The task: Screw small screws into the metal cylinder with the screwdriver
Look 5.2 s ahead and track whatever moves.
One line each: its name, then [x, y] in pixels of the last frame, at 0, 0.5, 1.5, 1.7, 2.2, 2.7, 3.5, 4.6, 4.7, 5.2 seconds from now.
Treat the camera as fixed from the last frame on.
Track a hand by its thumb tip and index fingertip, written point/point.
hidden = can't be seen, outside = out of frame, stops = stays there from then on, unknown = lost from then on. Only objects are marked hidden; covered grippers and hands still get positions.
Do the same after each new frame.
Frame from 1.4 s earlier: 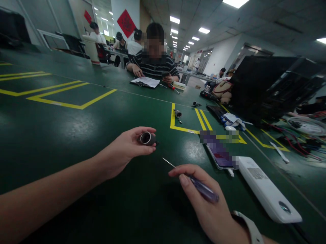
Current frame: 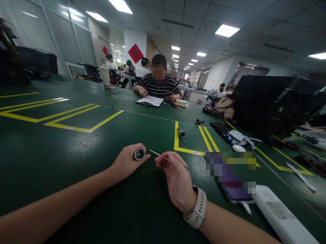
metal cylinder: [139, 155] [140, 155] [144, 162] [143, 163] [144, 166] [143, 162] [144, 165] [144, 165] [144, 165] [143, 162]
purple-handled screwdriver: [170, 161] [170, 168] [168, 173] [169, 168] [167, 174] [168, 170] [168, 170] [170, 170] stops
left hand: [150, 156]/[143, 158] [150, 157]/[144, 159] [150, 161]/[147, 165] [148, 162]/[146, 166] [146, 163]/[146, 168] [148, 162]/[145, 166] [147, 163]/[146, 167] [150, 164]/[147, 168] [150, 164]/[147, 167] [150, 162]/[146, 164]
right hand: [170, 155]/[165, 157] [163, 160]/[157, 164] [159, 164]/[154, 172] [160, 164]/[155, 171] [159, 165]/[154, 174] [161, 163]/[155, 171] [161, 163]/[155, 170] [164, 166]/[158, 171] [164, 166]/[159, 171] [166, 166]/[163, 172]

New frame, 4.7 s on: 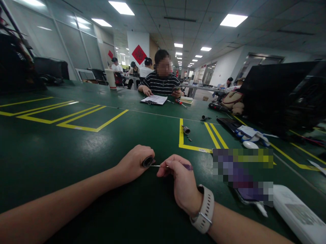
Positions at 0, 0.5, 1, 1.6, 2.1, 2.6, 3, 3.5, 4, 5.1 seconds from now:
metal cylinder: [148, 161] [147, 158] [148, 158] [147, 155] [148, 155] [150, 157] [150, 158] [150, 158] [150, 157] [149, 156]
left hand: [154, 161]/[150, 164] [154, 159]/[149, 161] [156, 161]/[150, 162] [153, 158]/[152, 156] [153, 159]/[154, 157] [154, 158]/[152, 159] stops
right hand: [167, 162]/[162, 168] [169, 162]/[166, 168] [167, 162]/[163, 169] [159, 164]/[158, 166] [160, 162]/[157, 166] [169, 158]/[167, 161] [167, 159]/[166, 163] [167, 159]/[165, 163] [169, 158]/[166, 161] [169, 158]/[168, 161]

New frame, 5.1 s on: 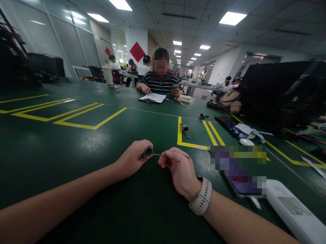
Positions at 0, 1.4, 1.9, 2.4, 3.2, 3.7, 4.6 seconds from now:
right hand: [166, 154]/[166, 157] [168, 157]/[166, 162] [164, 158]/[162, 163] [164, 156]/[162, 159] [162, 156]/[159, 161] [166, 155]/[163, 159] [166, 155]/[163, 158]

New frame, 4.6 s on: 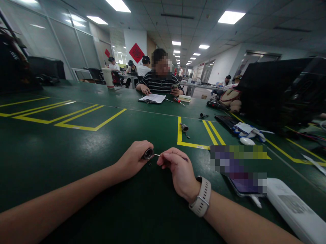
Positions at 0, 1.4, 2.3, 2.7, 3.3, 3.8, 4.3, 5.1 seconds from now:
metal cylinder: [148, 154] [148, 154] [145, 150] [142, 145] [132, 138] [125, 137] [132, 144] [140, 161]
purple-handled screwdriver: [171, 158] [170, 158] [173, 156] [177, 151] [158, 156] [164, 229] [198, 240] [208, 190]
left hand: [152, 155]/[150, 156] [151, 155]/[151, 156] [151, 152]/[149, 153] [148, 148]/[146, 146] [140, 137]/[135, 136] [134, 135]/[129, 135] [147, 145]/[142, 140] [158, 170]/[154, 157]
right hand: [165, 155]/[163, 158] [165, 155]/[163, 158] [170, 153]/[169, 156] [169, 149]/[170, 147] [152, 158]/[150, 152] outside outside [202, 179]/[193, 189]

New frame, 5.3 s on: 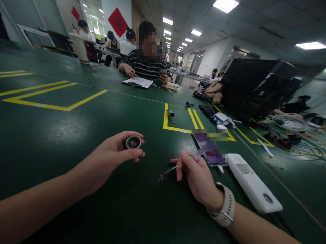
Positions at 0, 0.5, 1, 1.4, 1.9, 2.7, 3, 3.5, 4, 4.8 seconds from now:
metal cylinder: [133, 143] [143, 154] [148, 161] [149, 164] [148, 166] [146, 169] [146, 170] [148, 165] [149, 162] [148, 171]
purple-handled screwdriver: [186, 160] [186, 168] [193, 177] [182, 191] [179, 195] [174, 201] [176, 199] [191, 169] [186, 177] [178, 195]
small dark screw: [161, 176] [162, 174] [160, 162] hidden hidden hidden hidden hidden hidden hidden
small dark screw: [161, 180] [161, 180] [161, 180] [161, 180] [161, 180] [161, 180] [161, 180] [161, 180] [161, 172] hidden
left hand: [144, 152]/[144, 139] [148, 157]/[151, 145] [152, 166]/[155, 153] [153, 173]/[158, 158] [152, 172]/[158, 160] [149, 171]/[156, 166] [150, 169]/[156, 165] [155, 166]/[158, 157] [155, 167]/[156, 156] [152, 168]/[159, 163]
right hand: [181, 152]/[178, 167] [173, 162]/[171, 177] [182, 173]/[174, 173] [170, 190]/[161, 188] [168, 194]/[160, 191] [166, 197]/[156, 194] [168, 198]/[158, 196] [181, 161]/[179, 173] [177, 172]/[174, 184] [169, 192]/[158, 192]

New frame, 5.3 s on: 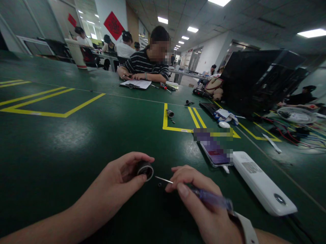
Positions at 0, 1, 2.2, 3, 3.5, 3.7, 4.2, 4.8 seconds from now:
metal cylinder: [145, 171] [148, 171] [133, 151] [138, 153] [139, 156] [140, 156] [140, 153] [139, 156]
purple-handled screwdriver: [194, 192] [196, 185] [169, 165] [173, 172] [171, 174] [168, 174] [158, 191] [161, 190]
small dark screw: [159, 185] [159, 185] [145, 160] hidden hidden hidden hidden hidden
left hand: [150, 176]/[155, 162] [152, 174]/[152, 161] [138, 151]/[138, 142] [140, 154]/[143, 144] [142, 156]/[143, 148] [143, 159]/[144, 148] [143, 154]/[143, 145] [142, 155]/[143, 148]
right hand: [178, 183]/[171, 191] [181, 178]/[175, 191] [161, 161]/[155, 165] [165, 172]/[154, 177] [164, 173]/[152, 179] [162, 174]/[151, 178] [152, 189]/[139, 187] [153, 189]/[140, 180]

